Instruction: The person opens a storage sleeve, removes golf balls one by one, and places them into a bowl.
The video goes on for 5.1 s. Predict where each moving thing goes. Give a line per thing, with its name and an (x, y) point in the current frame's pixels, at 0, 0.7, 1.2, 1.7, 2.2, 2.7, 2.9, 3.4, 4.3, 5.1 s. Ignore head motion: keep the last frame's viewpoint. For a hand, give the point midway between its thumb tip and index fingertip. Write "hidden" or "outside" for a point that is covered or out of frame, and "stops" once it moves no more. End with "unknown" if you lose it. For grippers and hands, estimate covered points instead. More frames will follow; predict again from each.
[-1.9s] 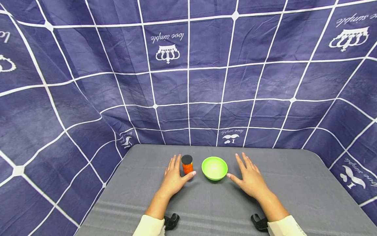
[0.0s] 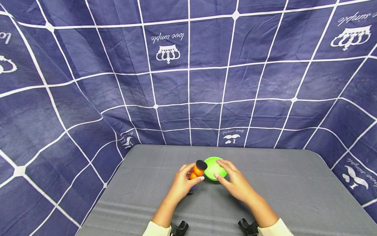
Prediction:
clear plastic storage sleeve: (196, 175) (198, 179) (199, 181) (200, 182) (200, 181) (200, 182) (200, 182) (200, 182) (198, 177) (191, 173)
black sleeve cap: (201, 165) (209, 173) (212, 177) (213, 178) (213, 178) (213, 178) (213, 177) (214, 177) (217, 171) (235, 165)
orange golf ball: (199, 170) (204, 177) (206, 179) (207, 181) (207, 180) (207, 180) (207, 180) (207, 180) (204, 174) (194, 166)
orange golf ball: (194, 176) (196, 180) (197, 182) (198, 183) (198, 182) (199, 183) (198, 182) (198, 182) (196, 178) (190, 172)
left hand: (200, 173) (205, 181) (207, 184) (207, 185) (207, 184) (207, 185) (207, 184) (207, 185) (204, 177) (193, 168)
right hand: (214, 170) (208, 175) (209, 180) (210, 181) (210, 181) (210, 181) (210, 181) (211, 181) (214, 174) (233, 166)

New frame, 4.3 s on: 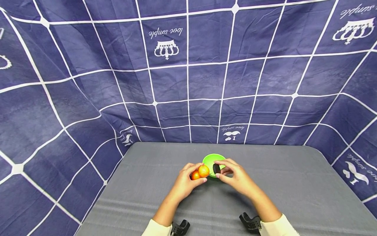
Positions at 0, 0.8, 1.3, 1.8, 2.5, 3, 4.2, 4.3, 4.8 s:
clear plastic storage sleeve: (197, 174) (191, 170) (191, 171) (191, 171) (191, 170) (191, 171) (194, 169) (195, 169) (197, 170)
black sleeve cap: (216, 168) (235, 162) (237, 168) (238, 173) stops
orange golf ball: (204, 171) (193, 163) (193, 164) (193, 164) (194, 164) (194, 164) (199, 165) (200, 165) (205, 168)
orange golf ball: (196, 175) (189, 170) (190, 170) (190, 170) (191, 170) (191, 170) (193, 171) stops
blue golf ball: hidden (189, 182) (190, 182) (189, 182) (187, 176) (187, 175) (187, 174) (187, 174) (191, 174)
left hand: (204, 175) (192, 166) (192, 166) (192, 167) (192, 169) (193, 170) (195, 171) (196, 171) (199, 172)
right hand: (214, 171) (233, 164) (235, 169) (235, 175) (236, 175) (237, 171) (226, 165) (225, 165) (217, 169)

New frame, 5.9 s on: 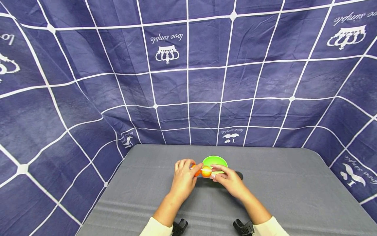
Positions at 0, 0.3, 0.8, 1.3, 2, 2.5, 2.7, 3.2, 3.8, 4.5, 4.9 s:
orange golf ball: (206, 172) (211, 172) (211, 172) (211, 170) (214, 162) (214, 164) (214, 165) (212, 169) stops
right hand: (210, 173) (210, 173) (211, 173) (210, 171) (213, 163) (212, 165) (211, 166) (210, 171) stops

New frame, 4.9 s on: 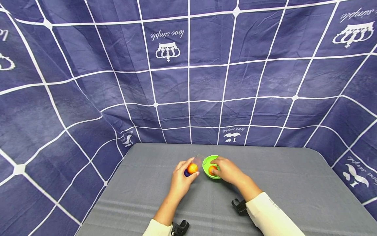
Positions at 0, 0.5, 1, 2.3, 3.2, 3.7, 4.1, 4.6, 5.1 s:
orange golf ball: (193, 168) (193, 168) (193, 168) (193, 167) (194, 165) (210, 170) stops
blue golf ball: (187, 173) (187, 173) (188, 173) hidden hidden (197, 166) (201, 170) (200, 170) (189, 167)

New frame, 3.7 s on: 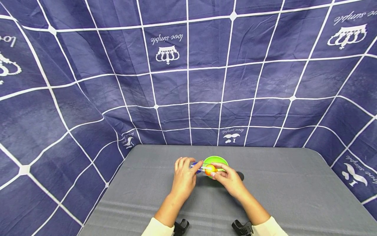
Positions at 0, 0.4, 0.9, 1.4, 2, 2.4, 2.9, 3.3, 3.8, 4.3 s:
orange golf ball: (210, 170) (210, 170) (210, 170) (211, 169) (213, 166) (215, 163) (216, 168) (215, 171) (215, 172) (214, 174)
blue golf ball: (197, 167) (201, 170) (200, 170) (188, 168) (187, 168) (185, 168) hidden hidden hidden hidden
right hand: (210, 172) (210, 172) (210, 171) (211, 170) (212, 167) (214, 165) (214, 169) (213, 173) stops

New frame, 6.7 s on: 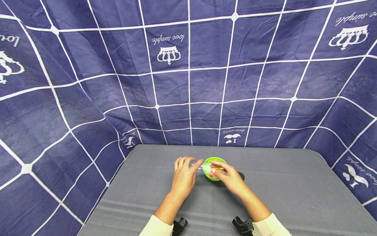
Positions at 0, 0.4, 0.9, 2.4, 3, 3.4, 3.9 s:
blue golf ball: hidden hidden (206, 169) (212, 166) (218, 162) (220, 164) (221, 169)
right hand: (210, 169) (210, 170) (210, 170) (213, 167) (217, 163) (219, 167) (219, 172)

